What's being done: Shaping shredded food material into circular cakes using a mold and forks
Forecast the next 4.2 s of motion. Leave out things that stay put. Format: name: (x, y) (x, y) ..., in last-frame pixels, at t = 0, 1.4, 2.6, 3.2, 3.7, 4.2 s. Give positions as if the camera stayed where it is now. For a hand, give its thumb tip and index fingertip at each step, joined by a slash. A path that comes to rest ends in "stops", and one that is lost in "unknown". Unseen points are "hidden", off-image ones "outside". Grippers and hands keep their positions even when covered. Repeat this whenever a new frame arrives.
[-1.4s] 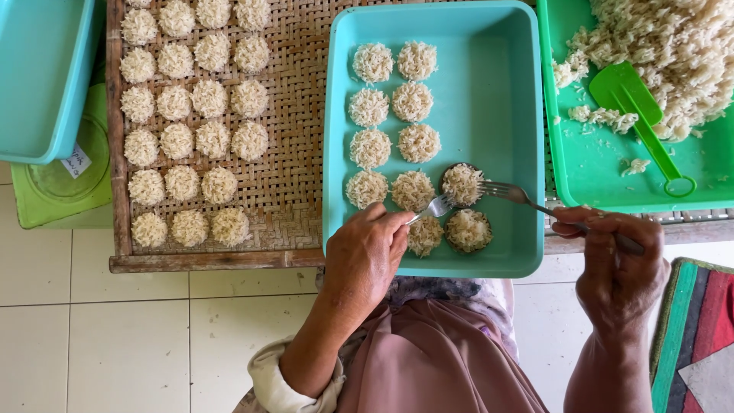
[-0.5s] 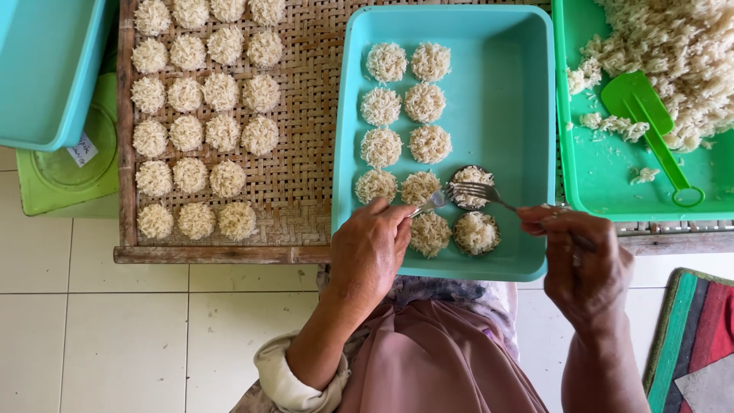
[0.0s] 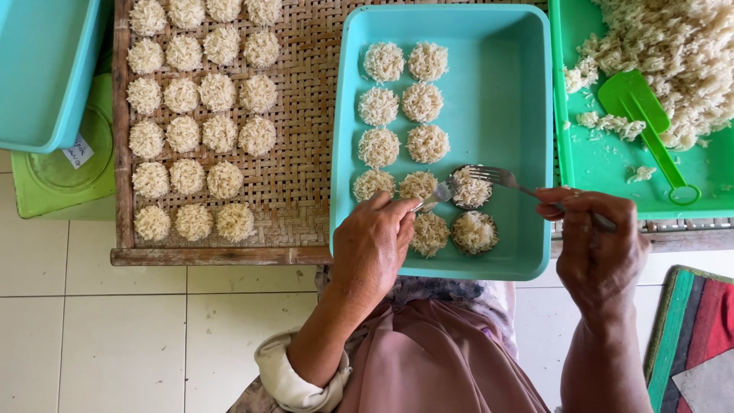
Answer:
metal fork with rice stuck on its tines: (419, 206) (411, 230) (414, 215) (420, 215) (424, 231) (426, 239)
metal fork: (537, 196) (561, 243) (551, 215) (528, 214) (550, 232) (560, 238)
left hand: (409, 217)/(412, 203) (401, 241)/(404, 225) (406, 227)/(409, 212) (411, 225)/(414, 213) (410, 241)/(416, 227) (416, 252)/(421, 234)
right hand: (576, 201)/(585, 203) (613, 256)/(628, 250) (584, 223)/(596, 222) (562, 221)/(573, 221) (593, 238)/(604, 237) (612, 247)/(626, 242)

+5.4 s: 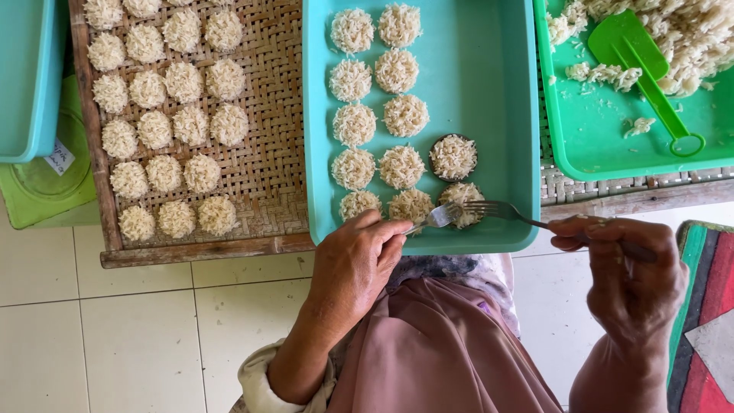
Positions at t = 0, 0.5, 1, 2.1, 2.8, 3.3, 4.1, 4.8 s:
metal fork with rice stuck on its tines: (412, 229) (415, 229) (425, 226) (395, 233) (400, 240) (406, 240) (425, 244) (409, 238)
metal fork: (546, 226) (560, 219) (554, 224) (518, 234) (520, 234) (543, 234) (550, 229) (537, 239)
left hand: (400, 241)/(406, 227) (405, 239)/(411, 225) (413, 233)/(420, 219) (384, 246)/(387, 231) (391, 249)/(395, 236) (395, 252)/(402, 237) (407, 252)/(415, 239) (400, 246)/(404, 234)
right hand: (597, 237)/(612, 234) (607, 229)/(623, 231) (597, 239)/(610, 240) (558, 246)/(564, 244) (562, 244)/(570, 239) (591, 243)/(603, 242) (594, 243)/(603, 242) (580, 259)/(585, 254)

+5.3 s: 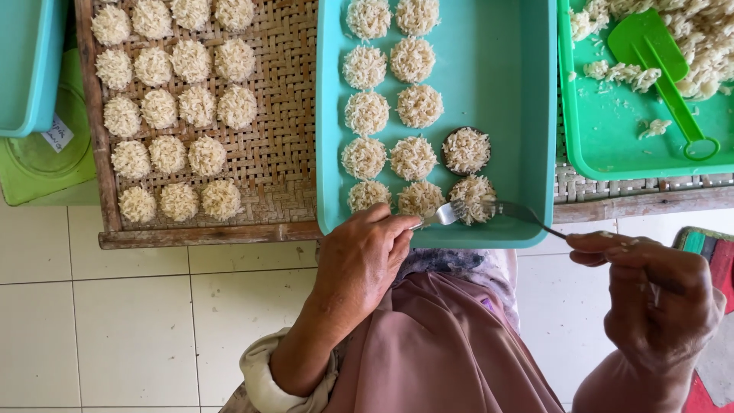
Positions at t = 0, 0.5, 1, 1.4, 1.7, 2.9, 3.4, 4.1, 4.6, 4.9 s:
metal fork with rice stuck on its tines: (414, 226) (413, 230) (407, 232) (413, 228) (407, 218) (403, 218) (404, 215) (359, 188) (340, 194) (338, 193)
metal fork: (567, 237) (544, 239) (550, 232) (554, 221) (552, 213) (556, 218) (548, 227) (366, 164) (351, 174) (348, 173)
left hand: (406, 236)/(413, 222) (404, 240)/(410, 228) (398, 240)/(403, 229) (406, 235)/(410, 224) (397, 230)/(402, 215) (396, 229)/(400, 213) (395, 228)/(400, 210) (360, 186)/(381, 183) (344, 191)/(357, 200) (341, 191)/(355, 199)
right hand: (614, 262)/(620, 252) (594, 259)/(600, 255) (597, 251)/(604, 244) (605, 238)/(611, 231) (595, 224)/(605, 225) (610, 234)/(611, 232) (603, 259)/(607, 257) (507, 156)/(482, 154) (461, 144)/(462, 141) (508, 113)/(509, 112)

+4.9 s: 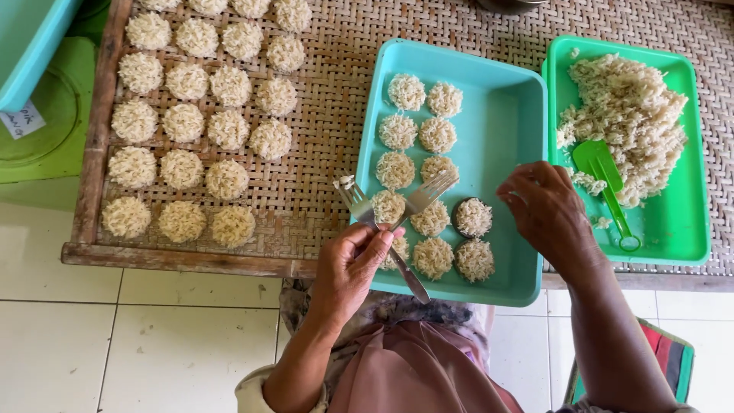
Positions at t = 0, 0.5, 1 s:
right hand: (500, 198)/(500, 198) (497, 216)/(493, 189) (474, 226)/(479, 194)

